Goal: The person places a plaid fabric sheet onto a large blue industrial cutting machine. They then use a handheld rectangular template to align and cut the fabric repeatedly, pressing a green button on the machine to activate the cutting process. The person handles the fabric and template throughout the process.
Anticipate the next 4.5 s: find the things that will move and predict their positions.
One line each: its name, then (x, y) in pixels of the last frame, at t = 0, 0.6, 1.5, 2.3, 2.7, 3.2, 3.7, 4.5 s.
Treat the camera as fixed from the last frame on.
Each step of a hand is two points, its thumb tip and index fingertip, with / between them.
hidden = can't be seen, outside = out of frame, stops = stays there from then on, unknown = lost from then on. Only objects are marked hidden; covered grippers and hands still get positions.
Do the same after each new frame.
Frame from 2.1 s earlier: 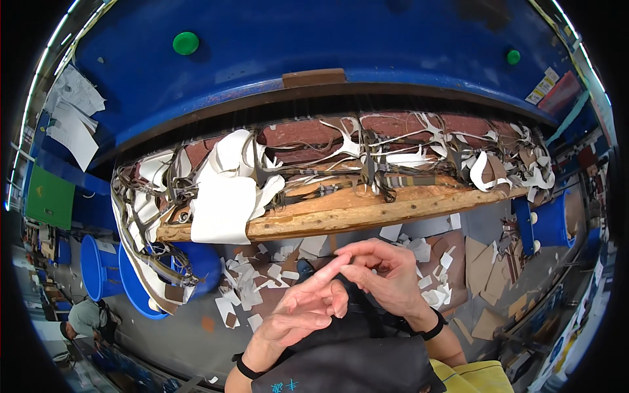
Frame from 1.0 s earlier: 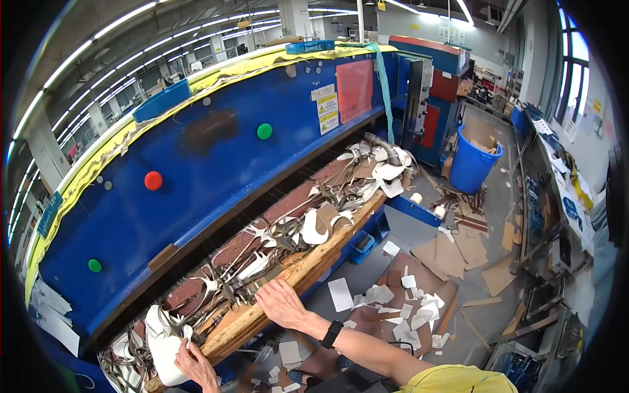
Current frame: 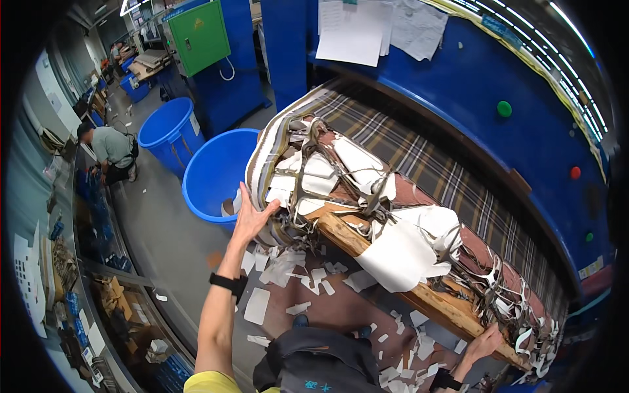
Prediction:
plaid fabric sheet with ragged cut end: (432, 187) (434, 172) (443, 170) (478, 212) (478, 212) (534, 260) (525, 249) hidden
left hand: (280, 205)/(240, 181) (277, 195)/(243, 170) (313, 160)/(290, 133) (412, 287)/(413, 258) (446, 284)/(447, 265) (424, 268)/(414, 259) (437, 284)/(433, 276) (415, 281)/(409, 278)
right hand: (496, 324)/(490, 328) (495, 332)/(489, 336) (493, 332)/(487, 335) (482, 327)/(479, 330) (515, 363)/(518, 364) (538, 364)/(537, 367) (545, 367)/(544, 369) unknown

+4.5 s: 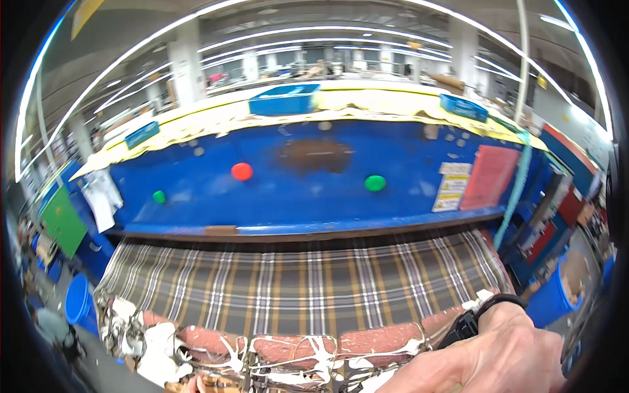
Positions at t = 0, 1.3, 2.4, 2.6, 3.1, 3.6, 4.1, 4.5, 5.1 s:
blue rectangular cutting die: (143, 135) (143, 135) (143, 135) (143, 135) (143, 135) (154, 122) (98, 179) (127, 273) (126, 275)
plaid fabric sheet with ragged cut end: (295, 290) (295, 290) (160, 274) (167, 274) (142, 266) (143, 269) (139, 269) (143, 272) (140, 268)
left hand: (198, 377)/(199, 375) (120, 363)/(125, 359) (119, 287)/(118, 275) (122, 290)/(121, 275) (120, 289)/(118, 273) (114, 295)/(113, 278) (115, 286)/(115, 273) (118, 288)/(118, 276) (115, 290)/(113, 273)

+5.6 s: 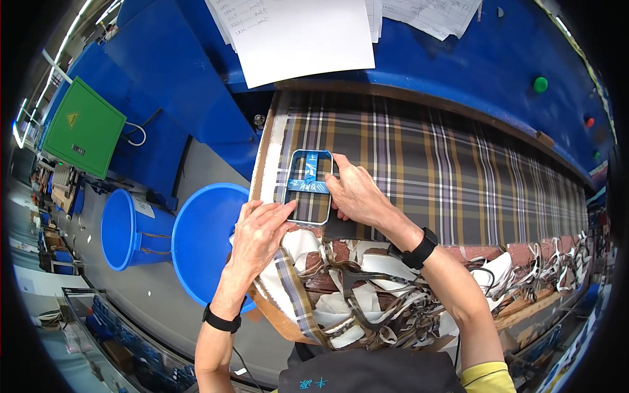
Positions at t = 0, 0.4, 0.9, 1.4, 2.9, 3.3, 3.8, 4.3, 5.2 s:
blue rectangular cutting die: (308, 187) (308, 188) (308, 190) (311, 189) (317, 189) (314, 189) (310, 190) (315, 190) (320, 191)
left hand: (292, 226)/(294, 203) (287, 228)/(278, 186) (286, 229)/(275, 187) (292, 229)/(296, 205) (291, 227)/(286, 188) (291, 228)/(282, 188) (290, 229)/(280, 188) (291, 229)/(282, 186) (292, 232)/(279, 191)
right hand: (330, 174)/(333, 160) (330, 199)/(338, 188) (327, 217)/(336, 194) (328, 217)/(337, 195) (333, 217)/(339, 195) (330, 217)/(338, 196) (330, 217)/(337, 198) (355, 183)/(358, 166) (350, 179)/(343, 156)

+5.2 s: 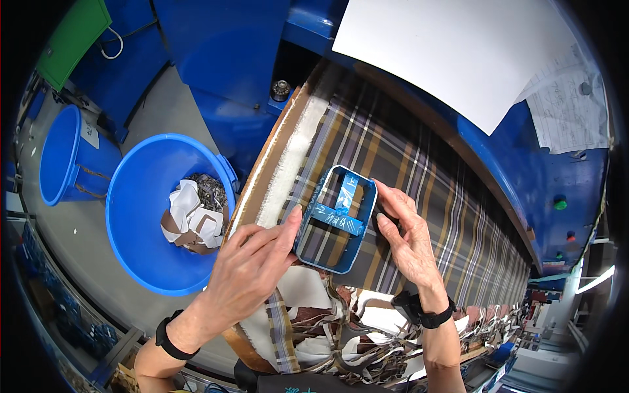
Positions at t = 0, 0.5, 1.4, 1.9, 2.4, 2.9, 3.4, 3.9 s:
left hand: (287, 260)/(296, 211) (289, 259)/(295, 210) (286, 255)/(295, 205) (283, 257)/(290, 204) (274, 255)/(277, 200) (272, 254)/(274, 197) (278, 256)/(304, 233) (282, 256)/(305, 235)

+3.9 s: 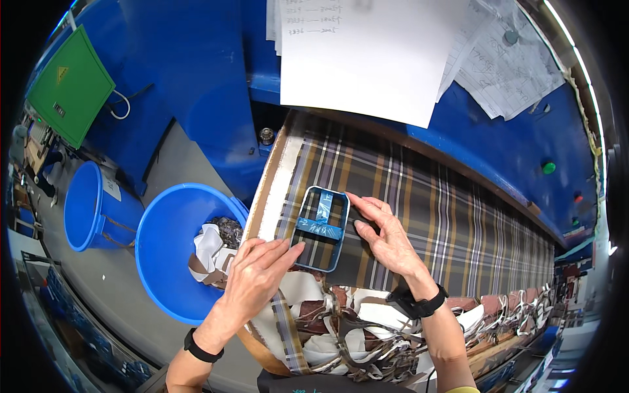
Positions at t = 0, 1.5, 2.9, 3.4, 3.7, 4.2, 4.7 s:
left hand: (283, 266)/(298, 246) (284, 265)/(293, 231) (280, 266)/(275, 218) stops
right hand: (363, 225)/(352, 197) (332, 249)/(343, 226) (346, 252)/(342, 237) (348, 258)/(341, 270) (340, 256)/(340, 272) (336, 257)/(336, 276) (359, 262)/(358, 261)

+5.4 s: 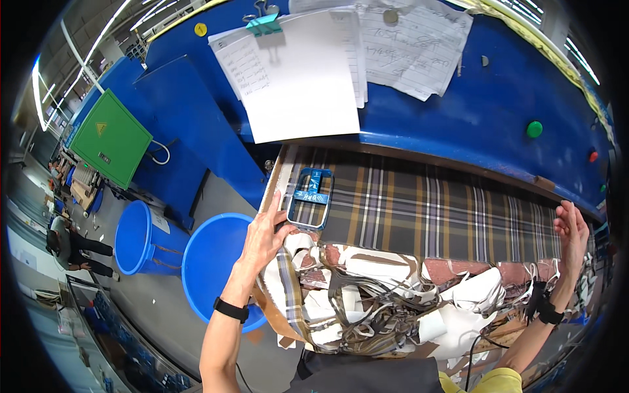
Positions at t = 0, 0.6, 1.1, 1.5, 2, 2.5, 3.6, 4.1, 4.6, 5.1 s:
blue rectangular cutting die: (311, 198) (311, 198) (311, 198) (311, 198) (311, 198) (311, 198) (311, 198) (311, 198) (311, 258) (339, 298)
left hand: (292, 229)/(276, 191) (374, 221)/(376, 158) (519, 192)/(544, 163) (522, 200)/(550, 172) (527, 207)/(560, 177) (440, 334)/(431, 283) (392, 357)/(406, 328) (271, 269)/(261, 231) (275, 290)/(268, 254) (307, 339)/(272, 280)
right hand: (571, 207)/(563, 201) (605, 218)/(601, 218) (600, 201)/(597, 202) (600, 207)/(596, 207) (605, 215)/(601, 212) (553, 292)/(547, 289) (483, 320)/(478, 332) (362, 274)/(374, 270) (298, 290)/(303, 285) (320, 327)/(314, 321)

